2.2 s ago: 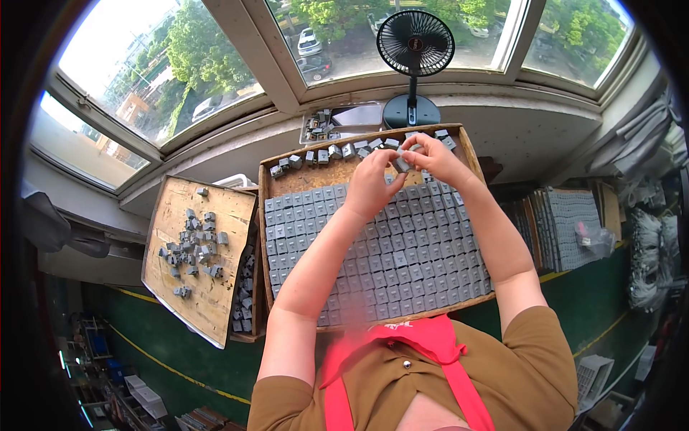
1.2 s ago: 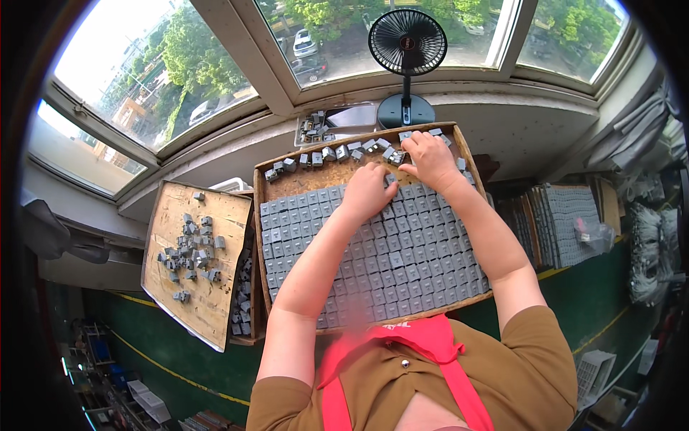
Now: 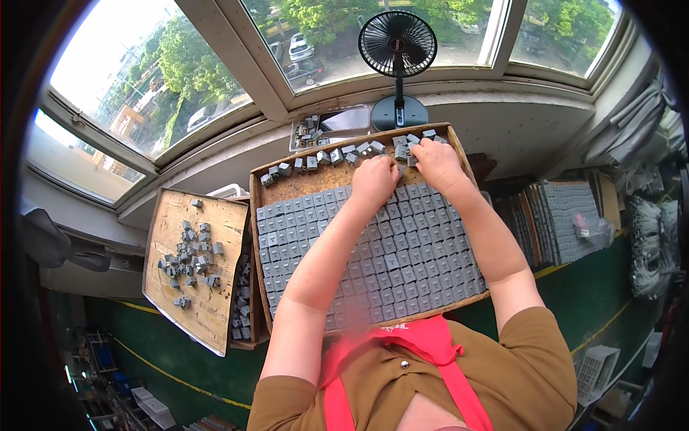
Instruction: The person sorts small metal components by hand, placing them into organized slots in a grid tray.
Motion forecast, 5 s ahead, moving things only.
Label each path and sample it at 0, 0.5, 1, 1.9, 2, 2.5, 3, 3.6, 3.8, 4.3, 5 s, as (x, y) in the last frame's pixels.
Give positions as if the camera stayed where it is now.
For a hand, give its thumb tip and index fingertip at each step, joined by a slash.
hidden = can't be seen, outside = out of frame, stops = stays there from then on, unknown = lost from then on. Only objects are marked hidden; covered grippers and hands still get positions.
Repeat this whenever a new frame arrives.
small gray metal component: hidden hidden hidden hidden hidden (453, 163) (440, 168) (433, 167) (433, 167) hidden hidden
left hand: (396, 166)/(391, 167) (406, 173)/(410, 165) (416, 174)/(406, 166) (422, 172)/(413, 162) (420, 175)/(409, 168) (425, 173)/(414, 163) (429, 175)/(417, 166) (437, 171)/(424, 164) (437, 172)/(423, 166) (437, 170)/(424, 164) (444, 169)/(443, 157)
right hand: (416, 162)/(419, 156) (430, 155)/(425, 153) (429, 163)/(429, 152) (422, 151)/(419, 140) (417, 155)/(411, 142) (441, 151)/(446, 149) (441, 162)/(443, 160) (439, 149)/(446, 141) (443, 151)/(446, 152) (451, 164)/(452, 158) (450, 140)/(450, 129)

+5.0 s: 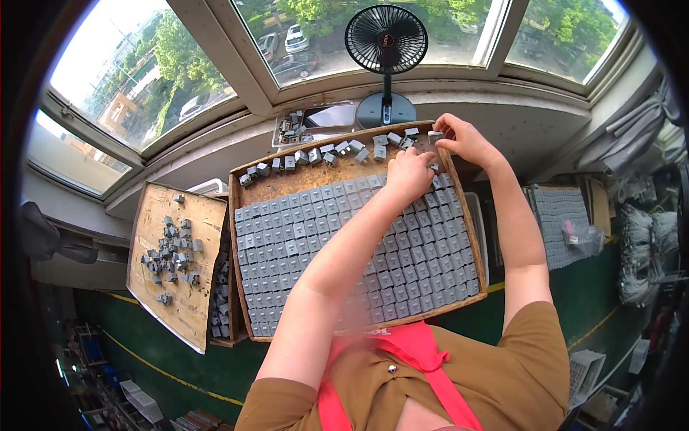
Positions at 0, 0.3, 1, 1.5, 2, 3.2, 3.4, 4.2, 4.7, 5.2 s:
small gray metal component: (435, 137) (442, 150) hidden hidden hidden hidden hidden hidden hidden hidden
left hand: (429, 171)/(429, 158) (436, 169)/(423, 160) (317, 178)/(314, 168) (258, 178)/(257, 173) (259, 190)/(254, 188) (262, 186)/(267, 179) (266, 190)/(269, 187) (282, 189)/(291, 179) (292, 184)/(291, 176) (292, 183)/(298, 173)
right hand: (438, 141)/(438, 130) (445, 149)/(440, 141) (409, 161)/(407, 156) (276, 171)/(267, 157) (272, 178)/(267, 176) (287, 186)/(286, 176) (285, 172)/(277, 170) (308, 171)/(303, 161) (305, 171)/(305, 170) (322, 162)/(316, 156)

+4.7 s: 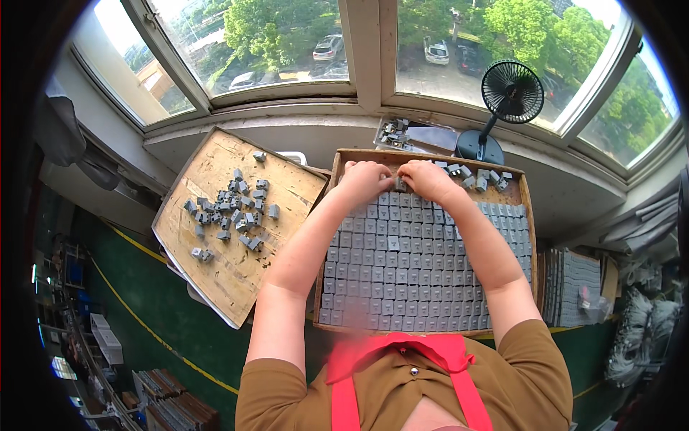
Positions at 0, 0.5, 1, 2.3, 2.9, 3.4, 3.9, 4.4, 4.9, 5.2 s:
small gray metal component: hidden hidden hidden (433, 185) (428, 182) (418, 184) hidden hidden hidden hidden
small gray metal component: hidden hidden hidden hidden hidden hidden (450, 176) (443, 173) (444, 178) (431, 186)
left hand: (390, 184)/(388, 176) (389, 183)/(395, 175) (399, 184)/(398, 179) (413, 180)/(408, 174) (412, 191)/(410, 180) (422, 189)/(413, 179) (434, 189)/(429, 176) (426, 189)/(418, 177) (444, 182)/(437, 166) (431, 190)/(431, 175)
right hand: (405, 176)/(403, 175) (423, 173)/(419, 166) (414, 180)/(419, 174) (441, 183)/(437, 173) (433, 184)/(436, 175) (439, 174)/(443, 168) (453, 180)/(450, 167) (448, 178)/(445, 173) (456, 175)/(457, 169) (447, 178)/(445, 176)

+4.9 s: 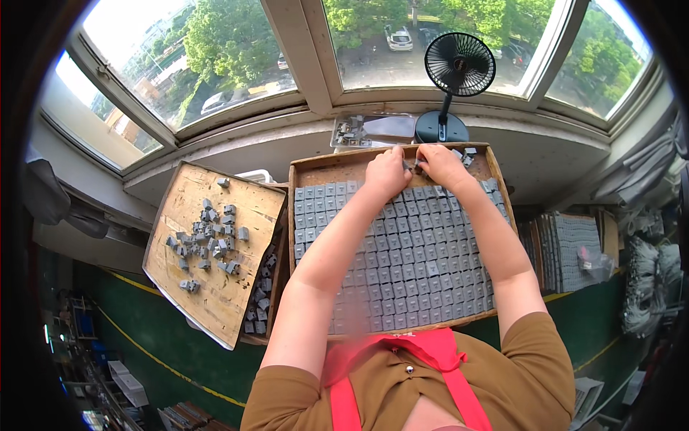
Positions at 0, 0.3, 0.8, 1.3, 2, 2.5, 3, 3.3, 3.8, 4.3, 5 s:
small gray metal component: (408, 167) (395, 177) hidden hidden hidden hidden hidden hidden hidden hidden hidden
small gray metal component: hidden hidden hidden hidden hidden (447, 158) (439, 177) (442, 176) hidden hidden hidden
small gray metal component: hidden hidden hidden hidden hidden hidden hidden (462, 162) (454, 174) (449, 164) hidden
small gray metal component: (470, 151) (470, 151) (470, 151) (470, 151) (470, 151) (470, 151) (470, 151) (470, 151) (469, 152) (469, 170) (457, 172)
left hand: (408, 171)/(399, 157) (395, 182)/(394, 166) (414, 184)/(406, 168) (407, 179)/(400, 171) (426, 170)/(425, 160) (440, 179)/(428, 165) (433, 179)/(422, 171) (445, 178)/(436, 168) (454, 180)/(454, 168) (445, 163)/(444, 158) (451, 175)/(444, 170)
right hand: (420, 161)/(420, 155) (410, 166)/(408, 165) (432, 171)/(429, 165) (424, 175)/(430, 171) (441, 173)/(443, 164) (452, 162)/(451, 152) (448, 169)/(445, 165) (467, 162)/(466, 153) (468, 154)/(472, 149) (477, 170)/(473, 163) (459, 172)/(451, 170)

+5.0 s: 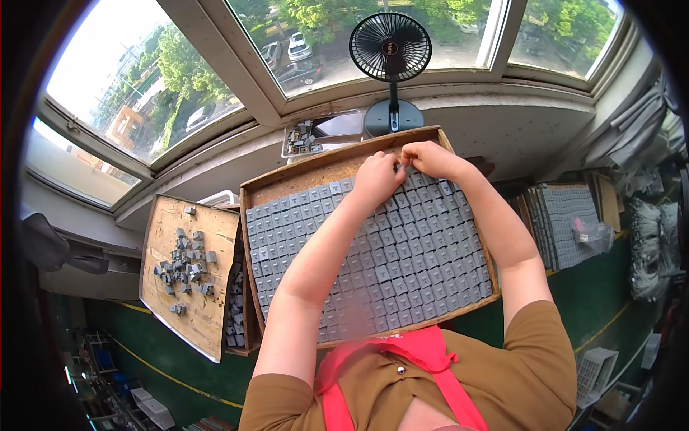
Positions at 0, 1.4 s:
left hand: (404, 167)/(398, 162) (217, 266)/(198, 260)
right hand: (415, 161)/(405, 161) (441, 134)/(440, 136)

